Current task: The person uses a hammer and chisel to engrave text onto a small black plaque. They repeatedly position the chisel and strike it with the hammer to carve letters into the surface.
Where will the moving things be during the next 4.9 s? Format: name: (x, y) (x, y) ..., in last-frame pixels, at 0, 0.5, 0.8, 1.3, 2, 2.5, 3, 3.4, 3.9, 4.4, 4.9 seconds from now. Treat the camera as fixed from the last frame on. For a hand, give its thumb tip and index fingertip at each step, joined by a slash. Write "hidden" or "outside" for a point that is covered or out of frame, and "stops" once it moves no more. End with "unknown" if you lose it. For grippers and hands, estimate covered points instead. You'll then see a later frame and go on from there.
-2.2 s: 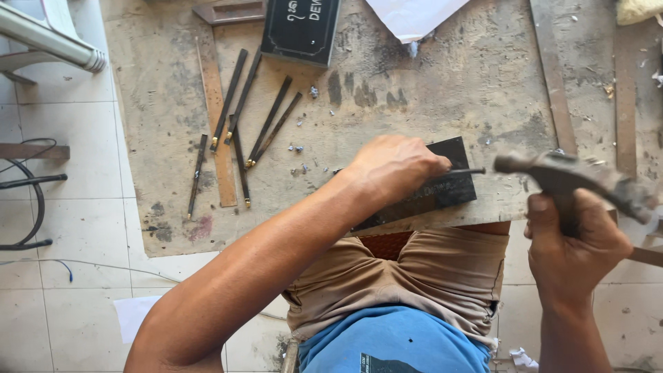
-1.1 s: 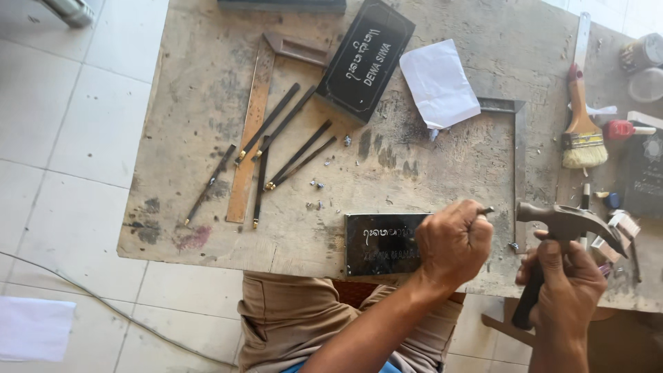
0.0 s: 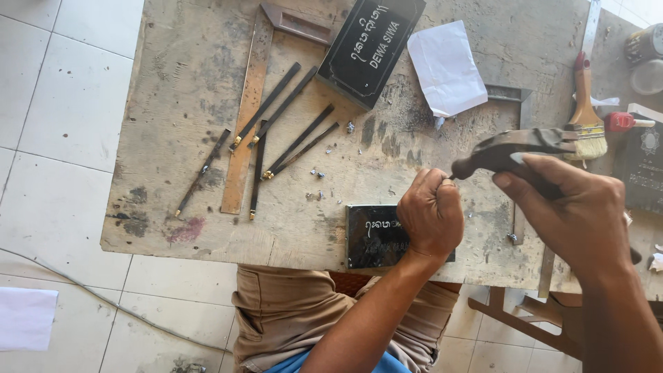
claw hammer: (534, 171) (540, 186) (553, 199) (540, 226) (535, 251) (535, 267) (526, 282) (536, 280) (514, 302) (486, 263) (486, 261)
thin metal chisel: (443, 185) (463, 196) (464, 205) (452, 216) (443, 227) (447, 232) (447, 233) (446, 235) (443, 248) (298, 138) (374, 183)
left hand: (441, 186)/(442, 204) (463, 193)/(453, 214) (469, 203)/(452, 220) (476, 213)/(458, 230) (481, 224)/(465, 239) (490, 239)/(476, 249) (478, 241)/(468, 244) (473, 243)/(463, 245) (466, 264)/(453, 264) (298, 144)/(291, 133) (392, 198)/(384, 191)
right hand: (506, 178)/(514, 158) (529, 189)/(536, 173) (533, 206)/(535, 195) (532, 230)/(534, 225) (530, 248)/(523, 259) (533, 262)/(523, 268) (526, 273)/(516, 276) (532, 271)/(520, 271) (512, 293)/(500, 309) (476, 257)/(474, 251) (473, 266)/(475, 251)

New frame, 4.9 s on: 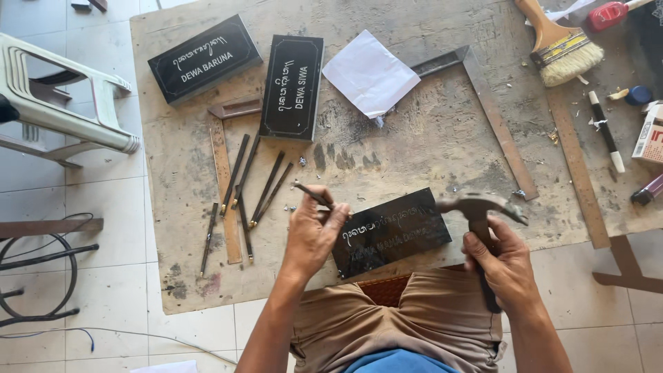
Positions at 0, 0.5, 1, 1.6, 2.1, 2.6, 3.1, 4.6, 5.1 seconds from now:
claw hammer: (480, 228) (456, 246) (491, 232) (502, 209) (492, 200) (468, 168) (436, 144) (402, 185) (431, 193)
thin metal chisel: (321, 199) (305, 206) (378, 195) (422, 202) (422, 203) (405, 189) (389, 187) (320, 218) (318, 206)
left hand: (343, 205)/(333, 202) (327, 207)/(318, 208) (380, 214)/(375, 203) (395, 206)/(402, 213) (399, 206)/(403, 213) (386, 214)/(390, 203) (385, 211)/(380, 201) (331, 228)/(322, 203) (340, 219)/(347, 215)
right hand: (466, 238)/(467, 222) (439, 254)/(443, 237) (480, 245)/(476, 229) (487, 215)/(492, 218) (476, 205)/(485, 194) (456, 177)/(461, 165) (421, 159)/(427, 144) (384, 205)/(389, 188) (417, 201)/(419, 191)

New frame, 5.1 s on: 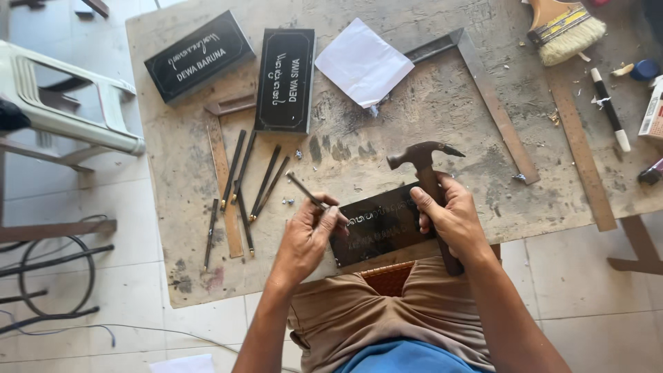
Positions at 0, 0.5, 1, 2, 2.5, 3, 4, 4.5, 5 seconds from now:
claw hammer: (428, 181) (438, 183) (493, 180) (411, 138) (373, 142) (338, 146) (413, 145) (346, 174) (312, 200)
thin metal chisel: (314, 198) (377, 189) (389, 190) (365, 183) (351, 187) (340, 193) (373, 186) (345, 203) (339, 222)
left hand: (336, 210)/(344, 207) (379, 202)/(382, 188) (380, 208)/(386, 191) (373, 202)/(361, 192) (366, 198)/(356, 196) (359, 201)/(351, 202) (375, 210)/(367, 203) (364, 211)/(353, 206) (354, 217)/(344, 208)
right hand: (414, 190)/(416, 180) (432, 187)/(430, 188) (479, 187)/(481, 176) (396, 148)/(401, 132) (355, 149)/(375, 136) (328, 158)/(355, 147) (398, 157)/(405, 133) (333, 184)/(343, 156) (310, 213)/(317, 183)

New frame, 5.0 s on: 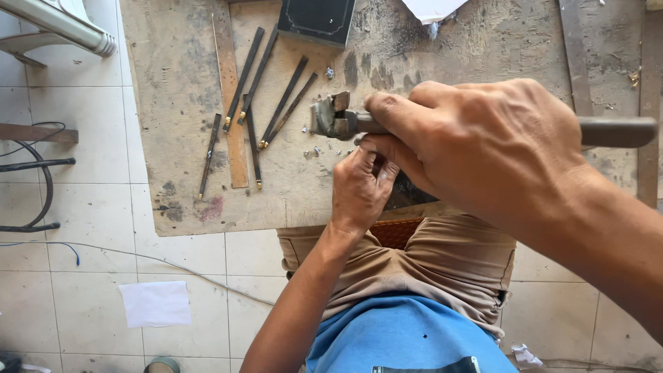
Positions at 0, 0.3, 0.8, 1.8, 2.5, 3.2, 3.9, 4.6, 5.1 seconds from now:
claw hammer: (378, 122) (439, 115) (571, 92) (562, 108) (532, 57) (446, 47) (482, 79) (547, 152) (575, 55)
thin metal chisel: (377, 162) (348, 150) (393, 115) (434, 124) (420, 118) (391, 120) (332, 122) (425, 114) (448, 118)
left hand: (395, 158)/(388, 146) (366, 154)/(364, 129) (406, 121)/(408, 118) (431, 146)/(434, 124) (426, 141)/(416, 129) (415, 134)/(403, 133) (363, 119)/(351, 125) (424, 143)/(422, 116) (429, 147)/(425, 132)
right hand: (376, 138)/(387, 101) (420, 140)/(430, 105) (546, 132)/(543, 107) (538, 128)/(541, 95) (517, 69)/(516, 45) (434, 62)/(464, 61) (469, 102)/(466, 74) (529, 166)/(530, 148) (543, 80)/(546, 64)

